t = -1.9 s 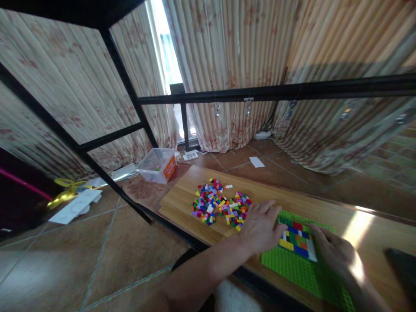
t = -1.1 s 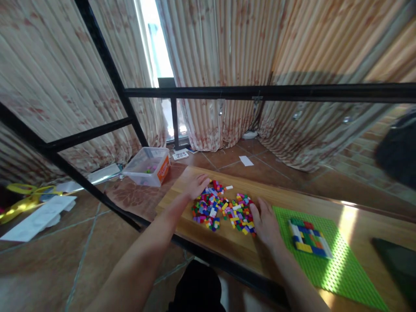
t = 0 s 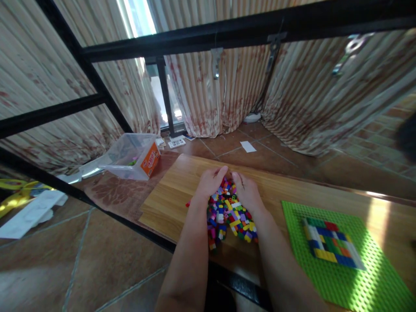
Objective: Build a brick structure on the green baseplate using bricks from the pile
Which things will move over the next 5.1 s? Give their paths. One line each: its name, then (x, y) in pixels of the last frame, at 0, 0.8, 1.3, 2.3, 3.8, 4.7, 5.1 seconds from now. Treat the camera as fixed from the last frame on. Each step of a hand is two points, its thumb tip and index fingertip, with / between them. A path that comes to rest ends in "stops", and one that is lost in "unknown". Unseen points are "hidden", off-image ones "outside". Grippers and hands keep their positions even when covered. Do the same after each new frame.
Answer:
pile of colorful toy bricks: (229, 215) (228, 204) stops
left hand: (227, 167)/(226, 179) (188, 232)/(187, 217) (213, 235)/(204, 211) (224, 240)/(222, 219) (248, 260)/(247, 237) (243, 219)/(247, 207) (253, 209)/(251, 209)
right hand: (234, 174)/(228, 176) (212, 247)/(217, 243) (243, 239)/(243, 236) outside unknown

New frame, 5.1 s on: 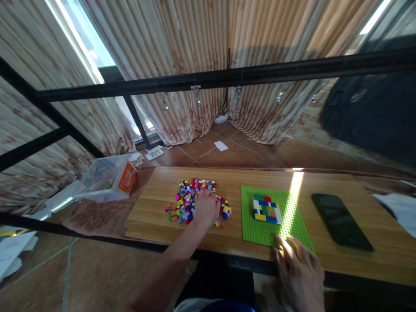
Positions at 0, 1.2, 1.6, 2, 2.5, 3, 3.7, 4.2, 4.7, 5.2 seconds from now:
small purple brick: hidden (265, 235) (268, 234) (257, 203) stops
small yellow brick: hidden hidden hidden hidden hidden hidden hidden hidden (225, 209) (220, 226)
left hand: (218, 201)/(217, 202) (268, 235)/(267, 230) (266, 234)/(266, 227) (254, 213)/(255, 202) (253, 212)/(256, 201) (254, 213)/(257, 200) (253, 214)/(259, 200) (243, 227)/(251, 215) (220, 236)/(227, 230) (221, 229)/(223, 221)
right hand: (278, 252)/(279, 237) (271, 242)/(266, 234) (270, 241)/(266, 232) (273, 214)/(270, 209) (259, 201)/(257, 199) (262, 202)/(257, 198) (259, 210)/(253, 200) (258, 211)/(253, 204) (226, 211)/(224, 208) (222, 231)/(215, 223)

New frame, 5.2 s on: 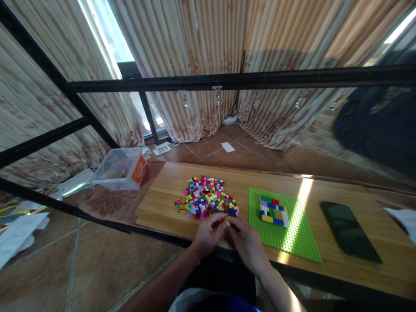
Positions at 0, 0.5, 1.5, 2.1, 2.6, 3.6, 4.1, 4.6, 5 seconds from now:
left hand: (228, 225)/(230, 218) (228, 225)/(228, 225) (226, 222)/(225, 222) (196, 217)/(197, 203) (192, 214)/(198, 200) (222, 209)/(227, 212) (220, 204)/(221, 206) (226, 205)/(226, 208) (225, 204)/(225, 208)
right hand: (229, 227)/(222, 219) (229, 220)/(227, 217) (229, 207)/(225, 207) (232, 226)/(227, 222) (231, 229)/(227, 226) (223, 204)/(218, 198) (229, 206)/(225, 203) (228, 203)/(223, 205) (227, 203)/(223, 206)

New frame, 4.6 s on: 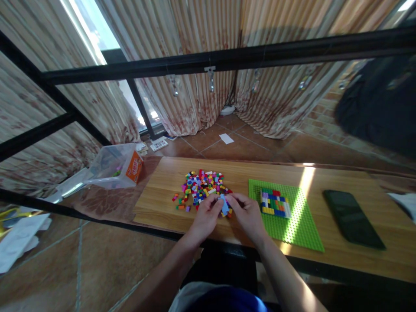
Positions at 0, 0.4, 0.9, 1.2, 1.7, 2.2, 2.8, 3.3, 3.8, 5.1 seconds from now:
long light blue brick: (223, 198) (223, 198) (209, 193) (209, 192) (219, 195) (225, 191) (225, 196) (266, 204) (276, 195) (273, 194)
long light blue brick: (225, 208) (225, 208) (213, 199) (213, 199) (222, 201) (224, 198) (221, 206) (238, 213) (257, 215) hidden
left hand: (226, 200)/(226, 203) (225, 199)/(225, 203) (212, 192)/(211, 197) (212, 193)/(213, 194) (219, 194)/(223, 196) (212, 192)/(214, 187) (226, 198)/(225, 202) (242, 206)/(240, 213) (259, 217)/(259, 210) (272, 215)/(269, 196)
right hand: (227, 198)/(223, 199) (227, 197)/(222, 201) (220, 194)/(217, 196) (219, 191)/(215, 193) (221, 190)/(219, 202) (224, 192)/(223, 195) (224, 200)/(222, 202) (266, 207)/(262, 205) (286, 197)/(281, 200) (279, 189)/(276, 188)

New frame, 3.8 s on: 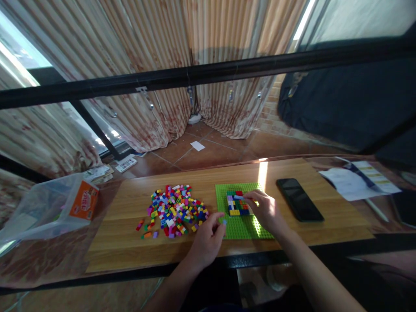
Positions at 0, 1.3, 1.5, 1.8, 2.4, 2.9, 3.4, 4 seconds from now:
long light blue brick: (224, 223) hidden hidden hidden (240, 241) (257, 204) (248, 201) hidden
left hand: (225, 225)/(226, 217) (238, 219)/(234, 199) (238, 220)/(235, 199) (236, 215)/(234, 197) (238, 238)/(236, 219) (233, 220)/(233, 211) (230, 224)/(233, 213) (231, 225)/(235, 215)
right hand: (246, 198)/(243, 201) (241, 191)/(240, 190) (239, 191)/(240, 190) (249, 190)/(247, 186) (241, 243)/(232, 239) (261, 208)/(257, 212) (252, 203)/(252, 208) unknown

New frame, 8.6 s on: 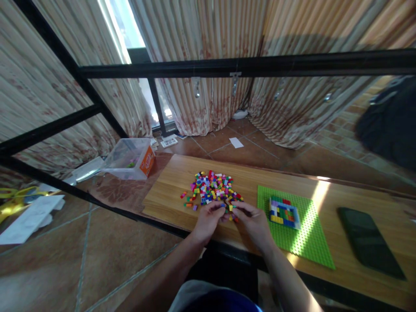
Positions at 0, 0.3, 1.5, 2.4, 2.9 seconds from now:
left hand: (229, 208)/(228, 208) (234, 210)/(231, 214) (226, 204)/(228, 203) (221, 210)/(225, 208) (221, 214)/(225, 206)
right hand: (232, 210)/(230, 204) (231, 212)/(228, 208) (231, 210)/(227, 206) (234, 210)/(229, 209) (232, 219)/(231, 218)

